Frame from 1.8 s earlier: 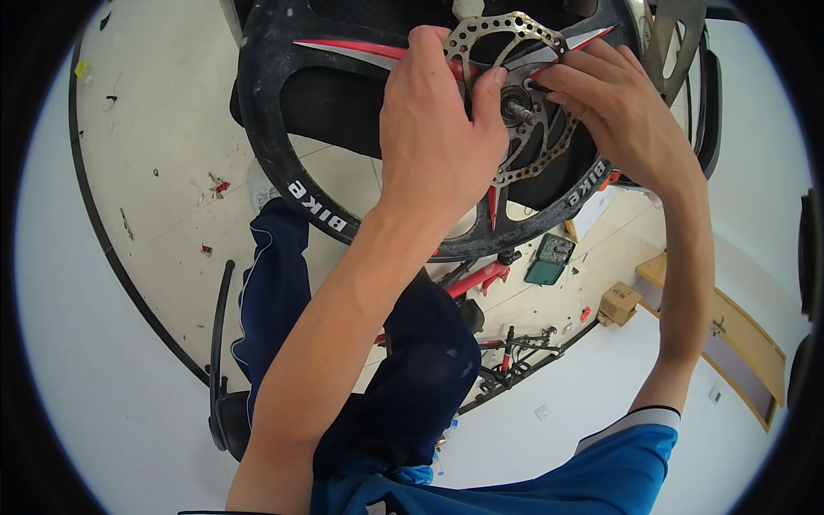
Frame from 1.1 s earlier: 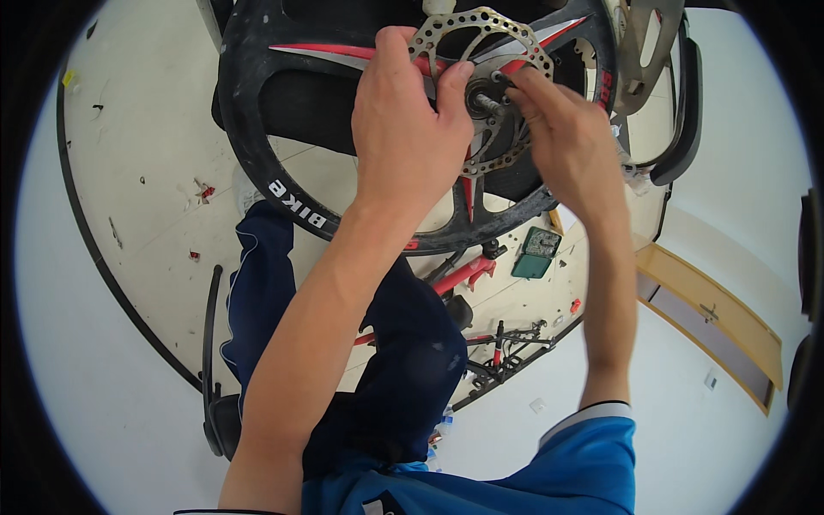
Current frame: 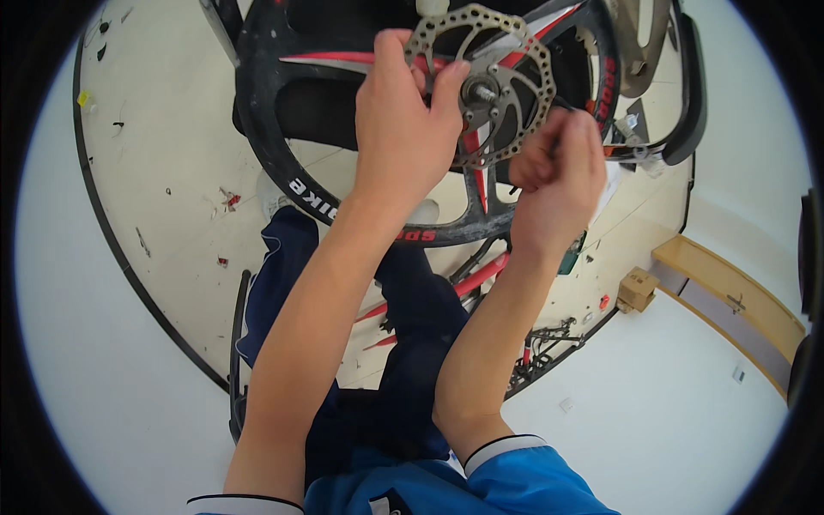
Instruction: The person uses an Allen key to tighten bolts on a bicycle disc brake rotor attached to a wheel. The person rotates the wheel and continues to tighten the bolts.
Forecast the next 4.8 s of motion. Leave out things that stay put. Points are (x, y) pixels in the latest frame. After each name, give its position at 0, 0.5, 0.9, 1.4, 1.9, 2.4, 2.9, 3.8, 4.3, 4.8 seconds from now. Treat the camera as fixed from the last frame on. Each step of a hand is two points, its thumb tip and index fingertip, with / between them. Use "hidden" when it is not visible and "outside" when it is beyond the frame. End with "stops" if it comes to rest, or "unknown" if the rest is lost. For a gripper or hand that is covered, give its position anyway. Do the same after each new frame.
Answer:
black three-spoke bicycle wheel with brake rotor: (466, 88) (463, 88) (472, 85) (497, 148) (657, 381) outside (460, 503) (497, 130) (495, 69) (485, 77)
black Allen key: (564, 108) (499, 129) (529, 135) (559, 153) (642, 336) outside (638, 401) (568, 135) (546, 52) (553, 75)
left hand: (458, 67)/(419, 51) (448, 63)/(410, 54) (421, 50)/(407, 67) (414, 123)/(409, 130) (186, 366)/(139, 318) outside/(305, 492) (205, 464)/(250, 456) (282, 57)/(282, 63) (371, 240)/(361, 201) (377, 363)/(371, 342)
right hand: (584, 113)/(552, 126) (494, 123)/(482, 134) (520, 125)/(510, 126) (542, 122)/(526, 150) (635, 344)/(621, 330) outside (569, 456)/(548, 425) (553, 86)/(534, 111) (534, 14)/(524, 54) (549, 51)/(535, 72)

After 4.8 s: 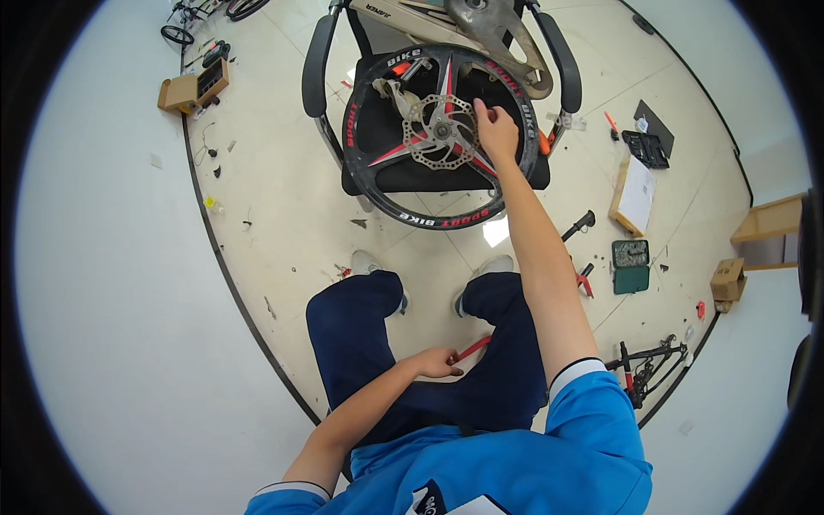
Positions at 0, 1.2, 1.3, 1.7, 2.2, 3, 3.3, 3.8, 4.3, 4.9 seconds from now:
black Allen key: (492, 115) (479, 196) (476, 194) (483, 188) hidden hidden hidden (472, 115) (470, 143) (464, 135)
black padded chair: hidden (429, 358) (429, 342) (438, 331) (421, 324) stops
left hand: (459, 373)/(456, 361) (441, 383)/(432, 370) (446, 369)/(434, 357) (447, 342)/(436, 331) (426, 309)/(423, 306) (418, 273)/(416, 275) (419, 178)/(420, 182) (418, 107)/(414, 100) (410, 105)/(414, 109) (420, 109)/(422, 114)
right hand: (476, 103)/(486, 119) (465, 195)/(461, 199) (462, 192)/(460, 196) (474, 180)/(466, 191) (487, 217)/(473, 226) (465, 224)/(451, 234) (497, 191)/(482, 201) (459, 116)/(460, 108) (461, 147)/(463, 134) (457, 136)/(455, 124)

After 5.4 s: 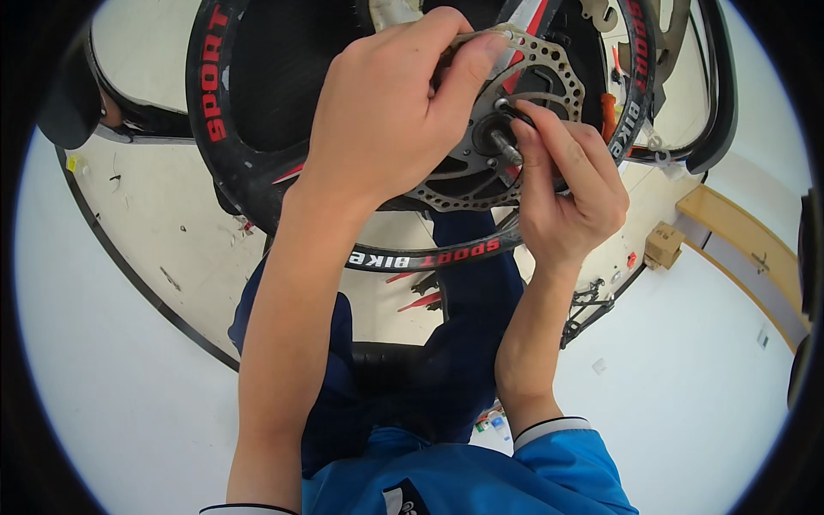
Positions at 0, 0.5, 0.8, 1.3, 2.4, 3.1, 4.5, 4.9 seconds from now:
black Allen key: (525, 121) (525, 113) (520, 110) (529, 117) (528, 122) hidden (544, 141) (541, 168)
left hand: (496, 49)/(475, 49) (513, 61)/(483, 51) (511, 64)/(482, 54) (524, 69)/(491, 58) (520, 67)/(500, 55) (509, 69)/(490, 56) (510, 106)/(496, 60) (507, 104)/(494, 58)
right hand: (520, 125)/(527, 103) (525, 120)/(525, 98) (545, 129)/(529, 98) (544, 123)/(533, 100) (528, 116)/(541, 119) (520, 95)/(543, 96) (557, 128)/(539, 138) (556, 137)/(537, 152)

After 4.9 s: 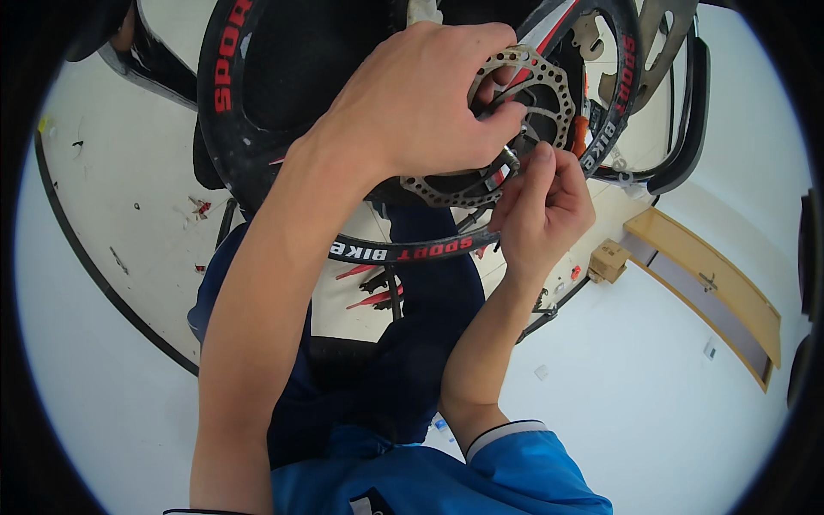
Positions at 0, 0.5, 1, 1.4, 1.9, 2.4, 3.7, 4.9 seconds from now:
black Allen key: (520, 174) (489, 201) (493, 201) (520, 176) (538, 149) (552, 158) (588, 141) (493, 204)
left hand: (501, 112)/(496, 70) (501, 109)/(495, 64) (500, 109)/(495, 62) (515, 102)/(498, 68) (524, 104)/(494, 65) (523, 99)/(494, 64) (516, 107)/(499, 70) (534, 104)/(510, 65)
right hand: (539, 148)/(517, 159) (544, 139)/(515, 150) (541, 140)/(498, 157) (530, 147)/(498, 182) (530, 156)/(530, 169) (533, 153)/(543, 152) (556, 117)/(573, 141) (515, 182)/(485, 199)

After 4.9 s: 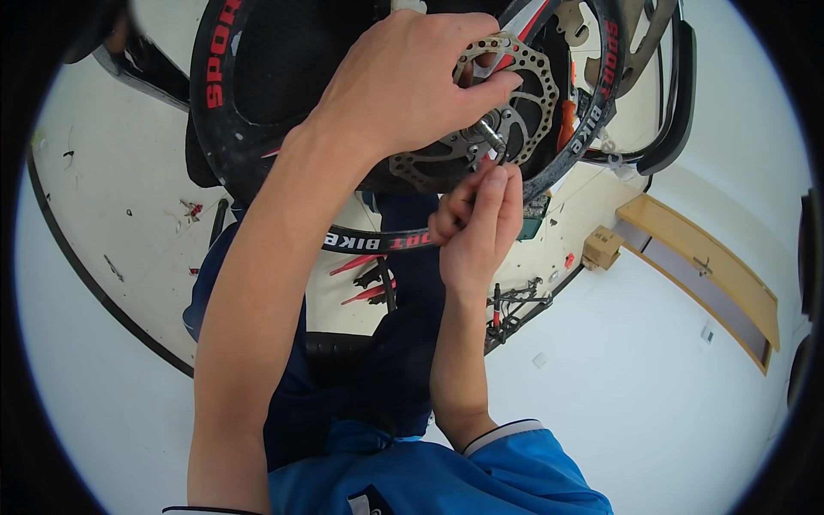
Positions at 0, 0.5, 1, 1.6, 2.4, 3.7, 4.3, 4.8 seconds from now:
black Allen key: (482, 188) (501, 172) (519, 158) (482, 180) (481, 179) (444, 199) (487, 175) (614, 142)
left hand: (518, 86)/(493, 50) (517, 85)/(497, 47) (504, 84)/(481, 49) (513, 86)/(490, 50) (512, 75)/(463, 60) (517, 82)/(468, 58) (511, 78)/(461, 60) (487, 57)/(471, 35)

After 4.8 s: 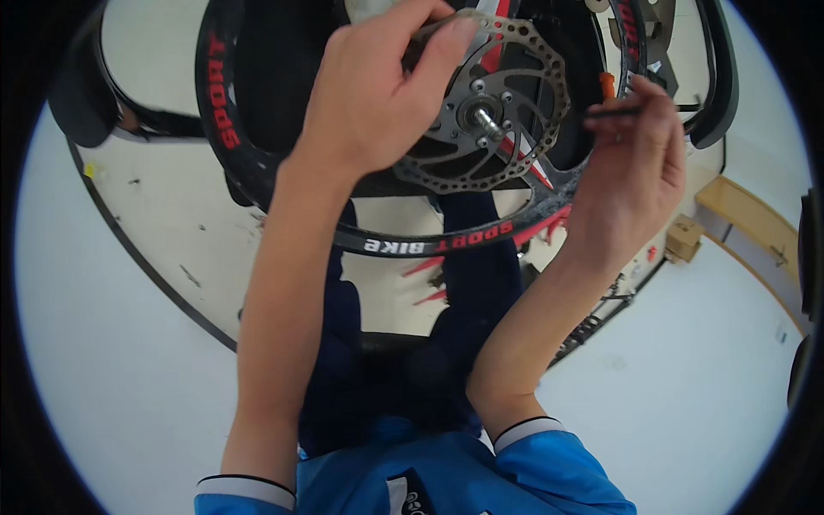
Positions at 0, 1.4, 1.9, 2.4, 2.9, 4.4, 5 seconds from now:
black Allen key: (641, 111) (574, 129) (560, 119) (503, 164) (498, 155) (523, 158) (593, 131)
left hand: (470, 45)/(455, 27) (448, 69)/(447, 48) (446, 71)/(461, 49) (461, 124)/(493, 94) (463, 118)/(486, 98) (464, 120)/(476, 101) (464, 104)/(478, 83)
right hand: (665, 109)/(631, 80) (583, 126)/(576, 115) (565, 117)/(559, 101) (468, 129)/(522, 115) (512, 181)/(528, 125) (500, 146)/(533, 114) (580, 128)/(598, 113)

